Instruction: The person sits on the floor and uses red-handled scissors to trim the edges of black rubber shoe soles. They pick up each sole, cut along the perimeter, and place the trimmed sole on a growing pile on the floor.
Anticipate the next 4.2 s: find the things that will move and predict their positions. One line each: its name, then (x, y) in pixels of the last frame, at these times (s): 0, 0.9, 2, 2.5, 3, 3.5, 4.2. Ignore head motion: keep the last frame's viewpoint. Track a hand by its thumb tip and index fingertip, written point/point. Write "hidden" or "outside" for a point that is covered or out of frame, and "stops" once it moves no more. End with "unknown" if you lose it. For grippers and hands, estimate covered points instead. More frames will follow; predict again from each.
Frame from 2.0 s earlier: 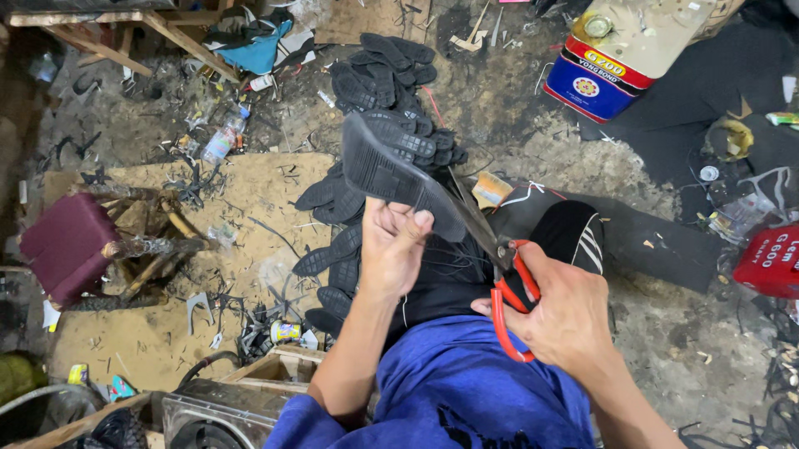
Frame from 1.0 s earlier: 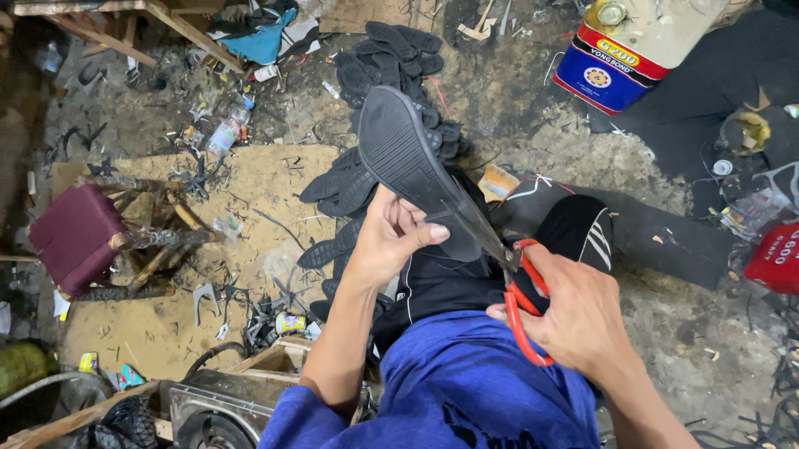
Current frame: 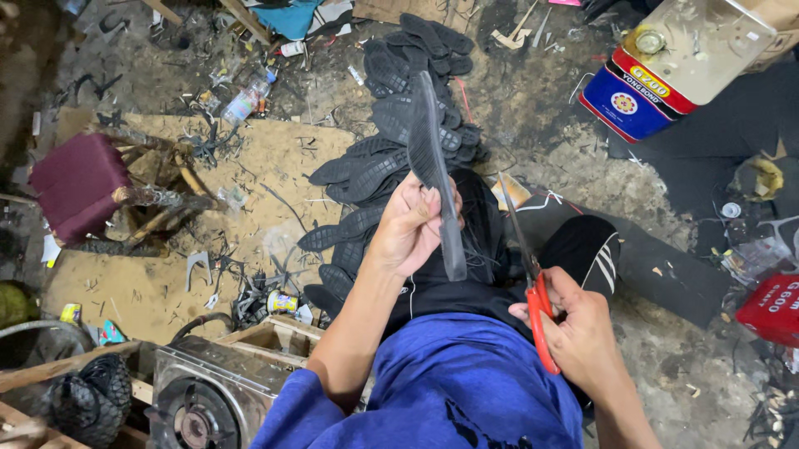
red-handled scissors: (533, 274) (517, 274) (579, 259) (584, 233) (592, 252) (587, 280) (585, 291)
black rubber shoe sole: (432, 168) (435, 184) (393, 164) (335, 277) (342, 294) stops
left hand: (436, 196)/(444, 178) (453, 218)/(446, 179) (391, 177)/(386, 155) (330, 266)/(311, 273) (371, 250)/(371, 239) (371, 199)/(357, 202) (352, 186)/(351, 183)
right hand: (511, 307)/(536, 299) (497, 300)/(531, 289) (567, 283)/(568, 275) (578, 256)/(571, 263) (586, 270)/(579, 282) (579, 292)/(575, 302) (583, 299)/(571, 307)

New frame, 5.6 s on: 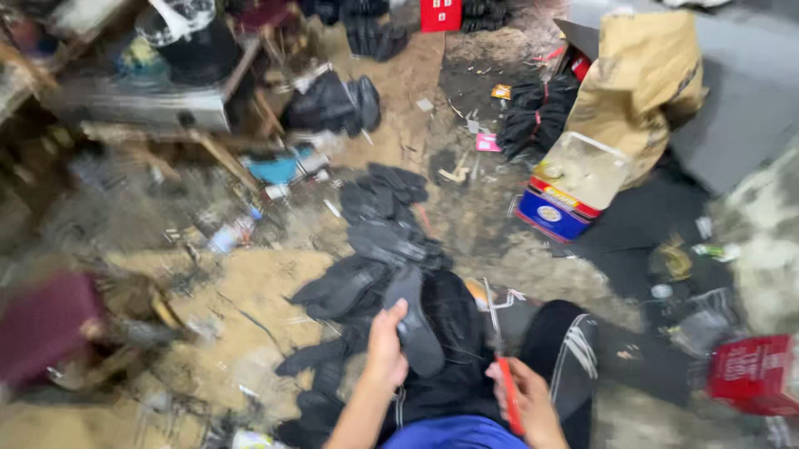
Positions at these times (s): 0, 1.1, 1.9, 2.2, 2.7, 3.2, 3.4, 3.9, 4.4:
red-handled scissors: (502, 362) (523, 357) (535, 332) (524, 359) (491, 340) (531, 354) (523, 350) (523, 351) (544, 339)
black rubber shoe sole: (413, 318) (437, 272) (461, 298) (451, 300) (432, 327) (452, 323) (459, 324) (456, 320) (449, 249)
left hand: (403, 301)/(412, 294) (443, 282)/(430, 243) (464, 307)/(458, 274) (443, 287)/(433, 252) (436, 315)/(430, 284) (452, 317)/(450, 281) (459, 322)/(458, 285) (457, 320)/(460, 293) (439, 290)/(424, 246)
right hand: (488, 363)/(482, 368) (516, 384)/(515, 371) (512, 367)/(508, 327) (507, 387)/(515, 364) (474, 382)/(500, 329) (506, 381)/(531, 349) (502, 387)/(531, 348) (507, 385)/(534, 353) (527, 366)/(533, 359)

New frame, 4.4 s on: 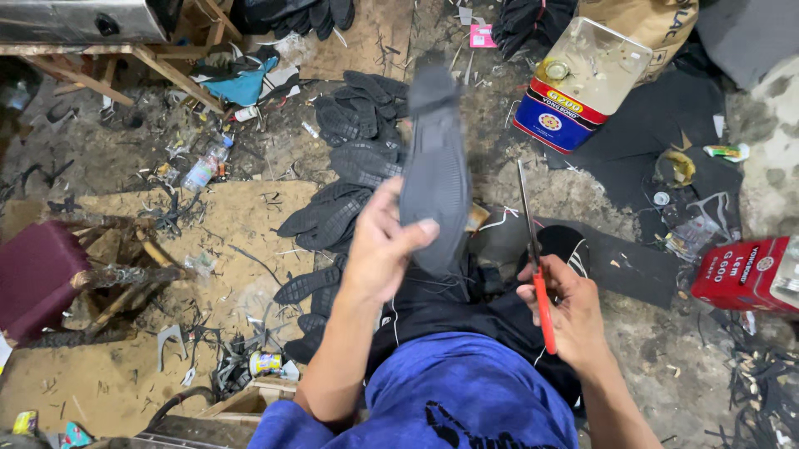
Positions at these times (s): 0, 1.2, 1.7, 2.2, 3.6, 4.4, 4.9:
red-handled scissors: (537, 262) (498, 281) (499, 287) (492, 281) (496, 284) (486, 288) (495, 275)
black rubber shoe sole: (436, 175) (402, 197) (420, 216) (416, 204) (423, 213) (424, 226) (434, 240)
left hand: (425, 222)/(407, 173) (425, 224)/(392, 171) (421, 218)/(413, 183) (434, 229)/(416, 178) (444, 241)/(405, 177) (403, 209)/(404, 189) (427, 230)/(430, 205)
right hand: (518, 289)/(524, 282) (483, 316)/(506, 283) (481, 318)/(502, 283) (476, 316)/(504, 291) (478, 310)/(501, 290) (469, 318)/(491, 275) (471, 306)/(500, 274)

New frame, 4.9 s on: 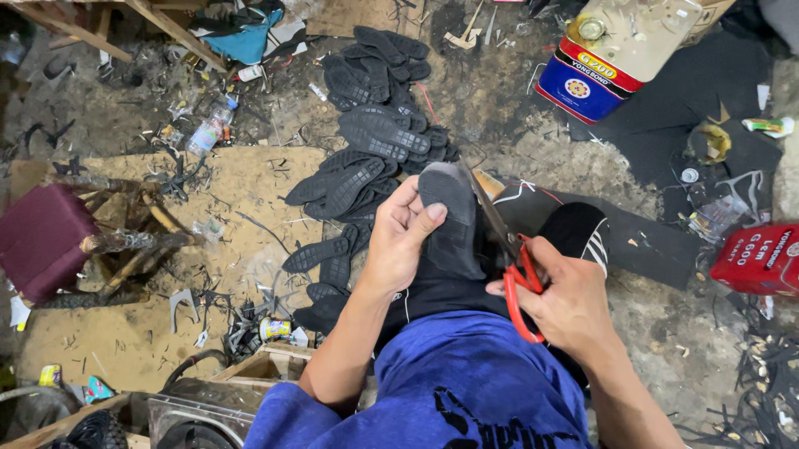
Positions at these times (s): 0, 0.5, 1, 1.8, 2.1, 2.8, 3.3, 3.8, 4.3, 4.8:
red-handled scissors: (513, 257) (517, 256) (526, 257) (544, 265) (556, 245) (498, 242) (515, 252) (509, 256) (485, 243) (492, 246)
black rubber shoe sole: (451, 218) (450, 216) (439, 215) (442, 212) (417, 79) (419, 188) (402, 171) (412, 176) (420, 184) (407, 175)
left hand: (444, 208)/(448, 180) (445, 218)/(453, 183) (430, 223)/(447, 184) (430, 216)/(426, 195) (392, 181)/(378, 148) (443, 212)/(440, 180) (430, 204)/(417, 166) (430, 208)/(420, 168) (422, 200)/(428, 190) (425, 195)/(419, 160)
right hand: (486, 288)/(518, 256) (489, 297)/(526, 253) (505, 297)/(534, 251) (523, 290)/(552, 266) (534, 270)/(548, 259) (469, 278)/(510, 227) (489, 287)/(513, 250) (490, 287)/(520, 265) (456, 277)/(498, 224) (464, 282)/(503, 248)

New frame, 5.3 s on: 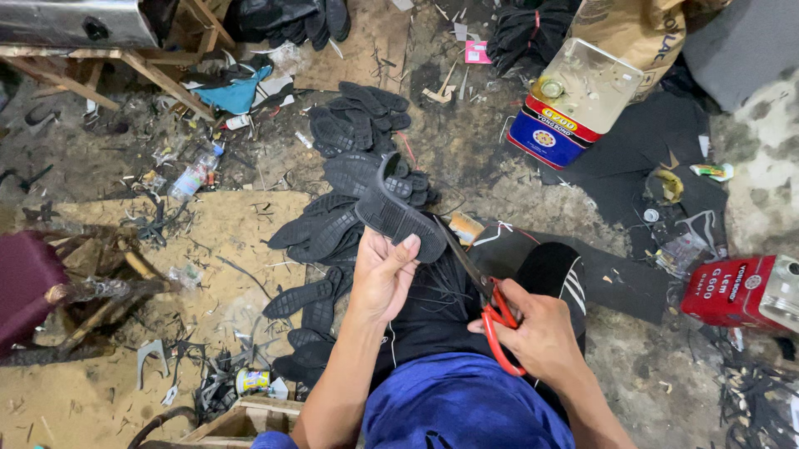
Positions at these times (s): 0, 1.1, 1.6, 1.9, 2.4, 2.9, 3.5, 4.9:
red-handled scissors: (488, 297) (498, 327) (503, 322) (500, 321) (501, 323) (509, 341) (531, 287) (519, 348)
black rubber shoe sole: (397, 215) (402, 223) (416, 235) (409, 234) (420, 246) (434, 257) (375, 251) hidden
left hand: (413, 242)/(398, 200) (422, 257)/(400, 206) (421, 257)/(407, 217) (420, 258)/(413, 228) (424, 262)/(415, 233) (420, 258)/(416, 228) (379, 256)/(371, 256) (345, 275)/(326, 286)
right hand: (471, 329)/(498, 301) (494, 351)/(492, 337) (499, 343)/(504, 342) (500, 348)/(502, 338) (493, 344)/(505, 341) (486, 338)/(496, 341) (524, 299)/(519, 311) (510, 364)/(506, 370)

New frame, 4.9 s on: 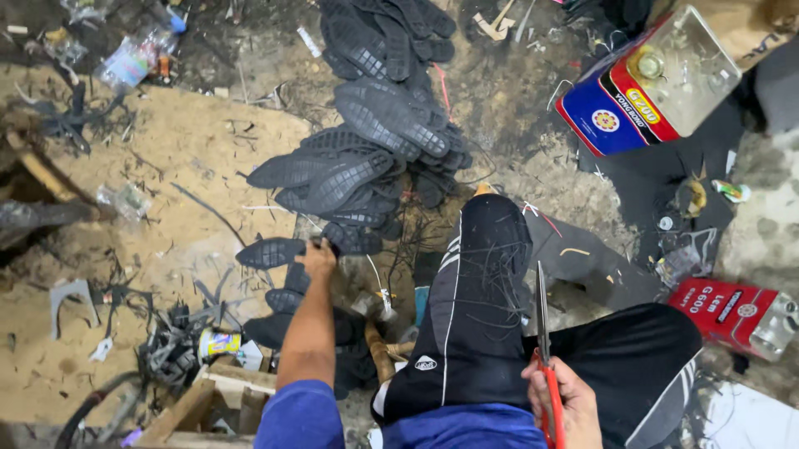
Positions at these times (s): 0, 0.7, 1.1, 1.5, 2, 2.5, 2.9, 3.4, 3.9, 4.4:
red-handled scissors: (544, 357) (529, 354) (513, 350) (535, 349) (540, 382) (528, 373) (557, 365) (531, 371) stops
black rubber shoe sole: (277, 252) (298, 244) (340, 230) (461, 241) (488, 311) (511, 300) (517, 327) (499, 323) (512, 344) (510, 340)
left hand: (340, 232)/(312, 238) (330, 240)/(297, 267) (357, 241)/(353, 213) (417, 284)/(458, 267) (460, 306)/(440, 251) (486, 334)/(452, 250) (481, 320)/(458, 261) (468, 316)/(443, 262) (479, 331)/(457, 273) (469, 321)/(456, 275)
right hand: (534, 373)/(525, 376) (517, 372)/(514, 374) (502, 369)/(498, 371) (530, 368)/(520, 367) (534, 417)/(544, 386) (521, 414)/(543, 399) (523, 403)/(526, 361) (516, 417)/(540, 369) (510, 425)/(534, 377) (506, 423)/(535, 372)

